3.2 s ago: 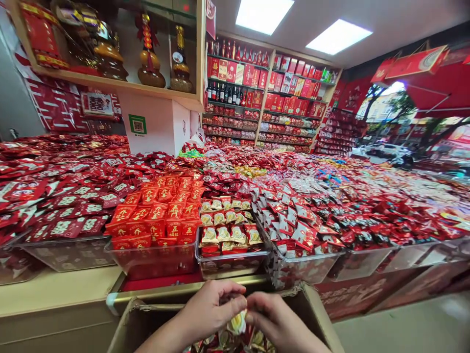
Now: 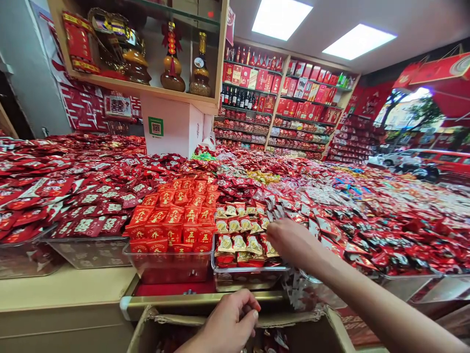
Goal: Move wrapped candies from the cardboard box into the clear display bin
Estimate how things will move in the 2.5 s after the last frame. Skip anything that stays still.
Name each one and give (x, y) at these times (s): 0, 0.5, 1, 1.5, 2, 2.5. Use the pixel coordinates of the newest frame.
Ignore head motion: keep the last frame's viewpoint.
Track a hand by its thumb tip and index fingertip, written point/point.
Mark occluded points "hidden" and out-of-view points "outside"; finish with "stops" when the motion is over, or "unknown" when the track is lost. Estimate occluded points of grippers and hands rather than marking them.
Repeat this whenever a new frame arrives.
red and gold wrapped candy: hidden hidden hidden (269, 299) (271, 301) (266, 311)
left hand: (256, 314)/(260, 316) (261, 319)/(263, 318) (271, 326)/(275, 321) (275, 306)/(283, 303) (272, 312)/(273, 290) (266, 302)/(258, 284)

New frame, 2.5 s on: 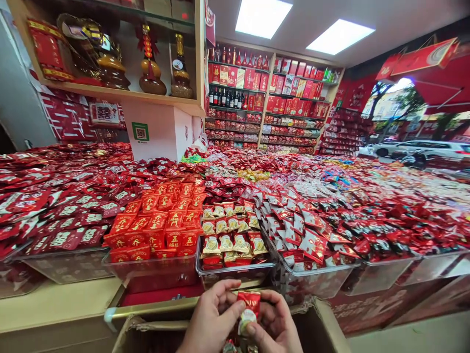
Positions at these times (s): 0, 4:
right hand: (253, 326)/(260, 301) (237, 218)/(239, 210)

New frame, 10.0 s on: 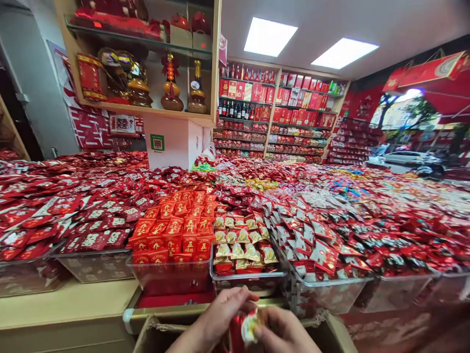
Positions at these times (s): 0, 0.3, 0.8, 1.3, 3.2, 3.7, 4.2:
red and gold wrapped candy: (248, 327) (254, 309) (254, 307) (260, 320) hidden hidden hidden
left hand: (251, 291)/(260, 303) (255, 293)/(265, 310) (264, 312)/(252, 306) (257, 297)/(252, 310) (255, 324)/(261, 322) (260, 324)/(260, 324) (256, 292)/(261, 310)

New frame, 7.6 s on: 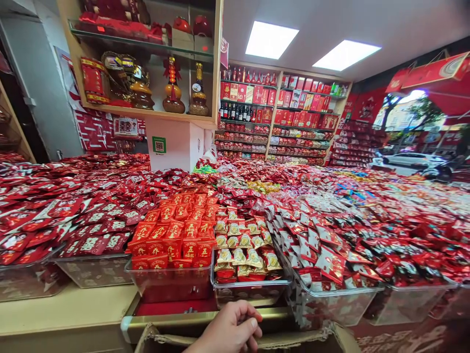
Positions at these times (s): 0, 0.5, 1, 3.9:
red and gold wrapped candy: hidden (265, 330) (263, 320) hidden
left hand: (261, 321)/(261, 322) (270, 327)/(266, 321) (270, 332)/(265, 315) (260, 304)/(263, 315)

